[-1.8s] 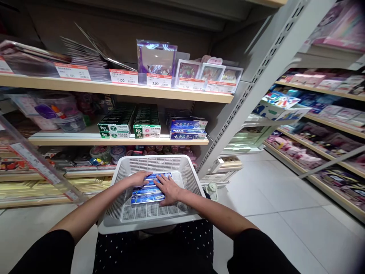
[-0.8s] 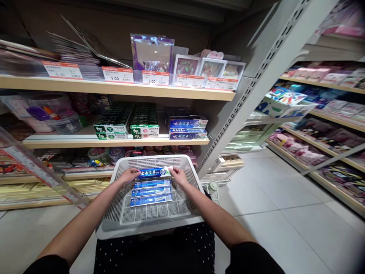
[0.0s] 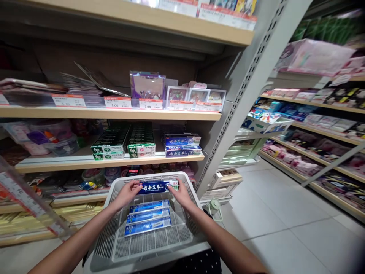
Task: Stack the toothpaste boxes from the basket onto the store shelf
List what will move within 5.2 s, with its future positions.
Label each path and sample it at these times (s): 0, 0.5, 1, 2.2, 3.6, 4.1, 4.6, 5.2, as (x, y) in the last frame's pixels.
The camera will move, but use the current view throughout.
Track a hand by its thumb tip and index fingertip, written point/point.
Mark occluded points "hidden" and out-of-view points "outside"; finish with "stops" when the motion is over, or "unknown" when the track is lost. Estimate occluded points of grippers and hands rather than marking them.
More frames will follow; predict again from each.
blue toothpaste box: (158, 186) (184, 145) (184, 143) (182, 140) (182, 140) (182, 140) (182, 140) hidden
blue toothpaste box: (149, 206) (149, 206) (149, 206) (149, 206) (150, 199) (150, 196) (155, 187) (183, 143)
left hand: (145, 184)/(142, 184) (170, 146)/(168, 142) (170, 145)/(168, 140) (152, 209)/(154, 195) (135, 207)/(139, 196) unknown
right hand: (170, 184)/(175, 177) (196, 145)/(205, 138) (195, 144)/(202, 136) (163, 209)/(159, 188) (159, 202)/(165, 190) (160, 196)/(165, 195) unknown

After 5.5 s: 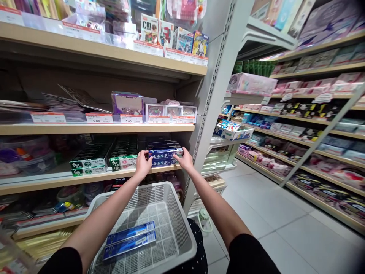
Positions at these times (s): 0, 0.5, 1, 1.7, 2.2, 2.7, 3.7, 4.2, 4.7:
blue toothpaste box: (131, 232) (131, 232) (131, 232) (131, 232) (131, 232) (131, 230) (132, 217) (133, 211) (137, 201)
left hand: (151, 157)/(149, 153) (152, 156)/(150, 151) (152, 153)/(150, 150) (154, 156)/(150, 150) (120, 232)/(126, 218) (119, 243)/(118, 226) (115, 221)/(117, 213) (119, 212)/(114, 210) (122, 202)/(117, 199)
right hand: (174, 155)/(182, 146) (175, 155)/(181, 146) (174, 152)/(180, 144) (175, 151)/(183, 142) (146, 228)/(142, 207) (143, 232)/(144, 221) (144, 210)/(148, 208) (145, 208)/(150, 206) (151, 196)/(156, 189)

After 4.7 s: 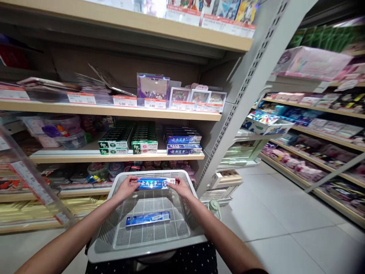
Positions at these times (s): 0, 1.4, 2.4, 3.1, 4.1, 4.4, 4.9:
blue toothpaste box: (155, 183) (184, 143) (184, 139) stops
blue toothpaste box: (148, 218) (148, 218) (148, 218) (149, 218) (149, 196) (150, 188) (152, 188)
left hand: (143, 182)/(138, 179) (172, 142)/(170, 137) (150, 188)/(152, 180) (129, 234)/(135, 219) (136, 194)/(132, 191) (136, 188)/(134, 189) (137, 189)/(137, 186)
right hand: (169, 181)/(173, 176) (195, 141)/(201, 134) (167, 186)/(164, 174) (169, 229)/(163, 210) (162, 192)/(166, 194) (164, 185)/(164, 187) unknown

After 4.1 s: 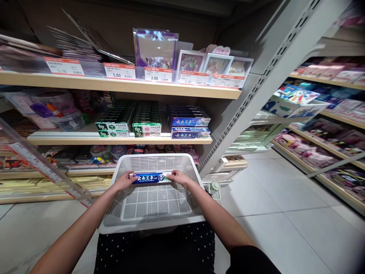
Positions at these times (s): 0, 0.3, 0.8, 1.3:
blue toothpaste box: (152, 178) (154, 171) (155, 171) (185, 135)
left hand: (139, 177)/(136, 173) (139, 172)/(138, 172) (140, 173)/(140, 169) (169, 135)/(165, 130)
right hand: (166, 176)/(170, 177) (168, 169)/(167, 170) unknown

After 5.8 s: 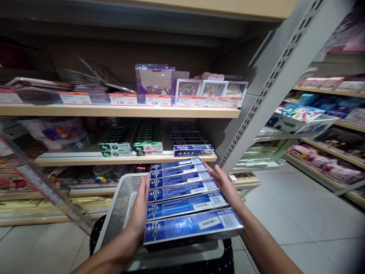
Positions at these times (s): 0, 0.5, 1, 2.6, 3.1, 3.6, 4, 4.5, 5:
row of blue toothpaste boxes: (184, 199) (146, 212) (152, 187) stops
row of blue toothpaste boxes: (192, 148) (192, 148) (192, 148) (190, 144) (195, 155) (142, 224) (150, 201) stops
left hand: (143, 172)/(157, 170) (123, 187)/(123, 180) (123, 203)/(125, 199) (170, 130)/(172, 130) (171, 138)/(181, 139) (128, 198)/(129, 191) (143, 200)/(143, 197) (145, 194)/(146, 197) (149, 186)/(150, 192)
right hand: (213, 165)/(199, 162) (169, 188)/(161, 188) (139, 226)/(145, 196) (213, 129)/(201, 132) (224, 141)/(207, 142) (164, 200)/(163, 188) (147, 201)/(147, 196) (173, 130)/(174, 124) unknown

